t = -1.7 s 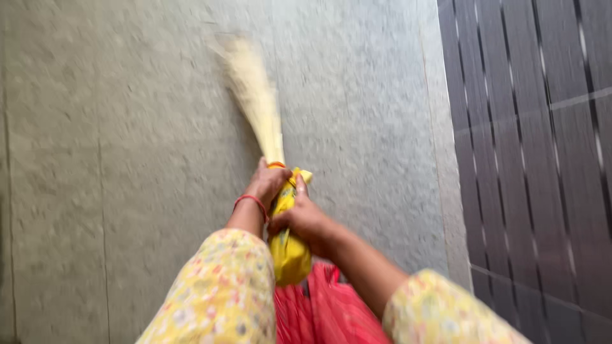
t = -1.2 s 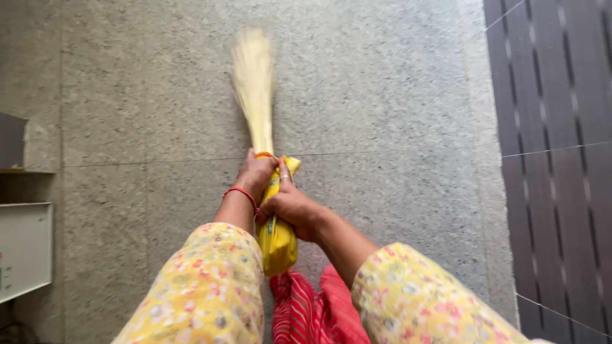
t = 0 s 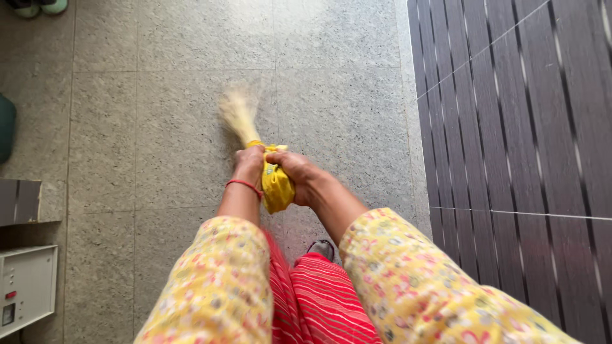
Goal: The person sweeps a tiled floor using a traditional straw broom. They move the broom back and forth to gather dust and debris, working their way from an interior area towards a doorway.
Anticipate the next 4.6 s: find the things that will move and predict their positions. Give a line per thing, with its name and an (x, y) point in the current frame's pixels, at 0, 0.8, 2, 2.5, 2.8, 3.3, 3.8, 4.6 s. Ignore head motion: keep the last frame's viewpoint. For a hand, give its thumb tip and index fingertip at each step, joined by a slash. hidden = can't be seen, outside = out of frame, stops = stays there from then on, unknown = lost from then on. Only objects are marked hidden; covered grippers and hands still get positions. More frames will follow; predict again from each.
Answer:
straw broom with yellow-wrapped handle: (253, 143) (249, 84) outside outside outside outside outside outside
left hand: (263, 147)/(262, 152) (250, 91)/(259, 99) (284, 1)/(293, 9) outside outside outside outside outside
right hand: (266, 156)/(259, 158) (239, 83)/(272, 86) outside outside outside outside outside outside

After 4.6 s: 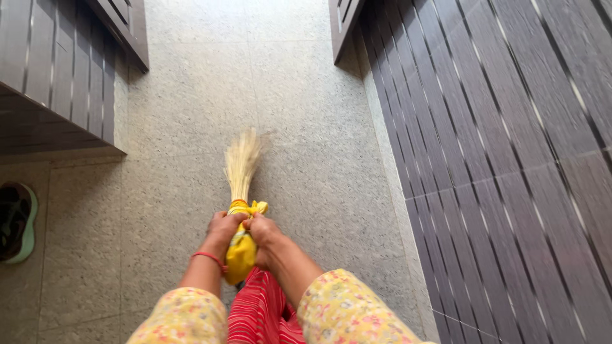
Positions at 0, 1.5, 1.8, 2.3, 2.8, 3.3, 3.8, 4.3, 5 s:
straw broom with yellow-wrapped handle: (240, 201) (222, 110) (266, 87) (208, 57) (201, 33) (225, 16) outside outside outside
left hand: (245, 213)/(237, 213) (239, 107)/(234, 117) (266, 94)/(272, 98) (219, 66)/(217, 78) (212, 44)/(213, 56) (229, 27)/(235, 33) outside outside outside
right hand: (245, 221)/(242, 212) (241, 97)/(250, 104) (268, 89)/(279, 95) (228, 58)/(212, 70) (205, 30)/(224, 37) (220, 14)/(237, 22) outside outside outside

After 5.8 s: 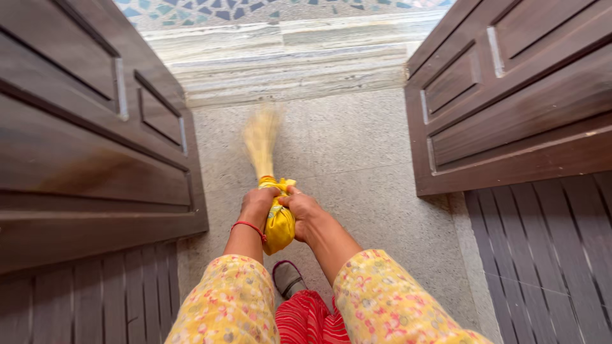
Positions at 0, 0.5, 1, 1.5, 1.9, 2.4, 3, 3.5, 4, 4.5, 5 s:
straw broom with yellow-wrapped handle: (266, 178) (320, 207) (343, 232) (324, 260) (335, 256) (290, 315) (402, 300) (339, 323) (403, 312) outside outside
left hand: (276, 191)/(271, 196) (335, 220)/(329, 223) (350, 237)/(353, 236) (339, 260)/(329, 271) (339, 266)/(335, 266) (309, 322)/(299, 317) (400, 315)/(404, 316) (347, 320)/(334, 327) (410, 314)/(407, 312) outside outside
right hand: (282, 198)/(288, 185) (334, 228)/(326, 206) (355, 248)/(352, 228) (348, 264)/(343, 251) (352, 278)/(344, 271) (316, 328)/(308, 300) (407, 327)/(414, 299) outside/(349, 323) (425, 333)/(400, 326) outside outside

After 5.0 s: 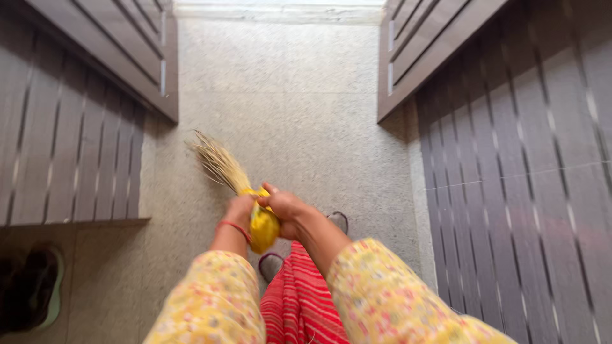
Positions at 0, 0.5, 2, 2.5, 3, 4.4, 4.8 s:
straw broom with yellow-wrapped handle: (245, 191) (295, 169) (258, 138) (293, 136) (283, 133) (241, 47) (278, 36)
left hand: (259, 191)/(264, 196) (293, 176)/(302, 179) (270, 136)/(271, 144) (307, 140)/(314, 146) (288, 135)/(291, 142) (257, 50)/(244, 63) (292, 44)/(285, 58)
right hand: (259, 199)/(263, 183) (289, 183)/(306, 168) (272, 134)/(270, 126) (313, 134)/(311, 130) (293, 131)/(288, 129) (263, 42)/(242, 59) (296, 24)/(272, 39)

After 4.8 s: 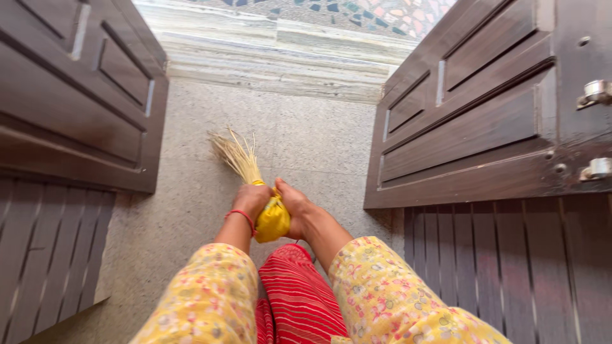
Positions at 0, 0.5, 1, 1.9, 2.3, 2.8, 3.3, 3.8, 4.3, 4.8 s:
straw broom with yellow-wrapped handle: (256, 183) (290, 158) (246, 140) (206, 93) (207, 105) (300, 117) (237, 130) (324, 145) (244, 170) (245, 207)
left hand: (271, 189)/(263, 196) (296, 163)/(295, 169) (261, 147)/(256, 155) (211, 101)/(213, 109) (217, 112)/(214, 119) (297, 123)/(300, 131) (253, 136)/(253, 143) (333, 149)/(337, 155) (254, 178)/(249, 182) (263, 216)/(262, 219)
right hand: (275, 178)/(248, 193) (302, 157)/(277, 167) (271, 148)/(281, 140) (209, 104)/(199, 106) (219, 113)/(211, 112) (298, 106)/(301, 114) (248, 113)/(248, 124) (329, 135)/(312, 144) (260, 183)/(253, 178) (273, 195)/(256, 218)

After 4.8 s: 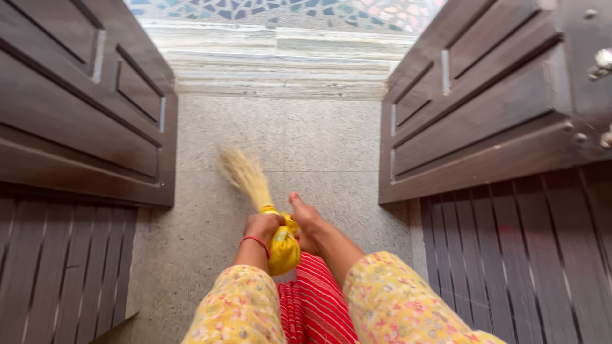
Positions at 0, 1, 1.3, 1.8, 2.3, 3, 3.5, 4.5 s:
straw broom with yellow-wrapped handle: (267, 208) (262, 235) (320, 227) (250, 258) (289, 242) (267, 242) (323, 238) (276, 266)
left hand: (284, 216)/(283, 219) (291, 231)/(286, 230) (330, 252)/(319, 235) (279, 256)/(256, 241) (306, 257)/(301, 251) (286, 257)/(280, 257) (334, 245)/(331, 250) (286, 258)/(293, 268)
right hand: (293, 194)/(279, 218) (299, 223)/(278, 255) (337, 228)/(350, 238) (304, 256)/(316, 220) (318, 249)/(330, 228) (286, 260)/(285, 244) (338, 267)/(347, 235) (292, 314)/(306, 273)

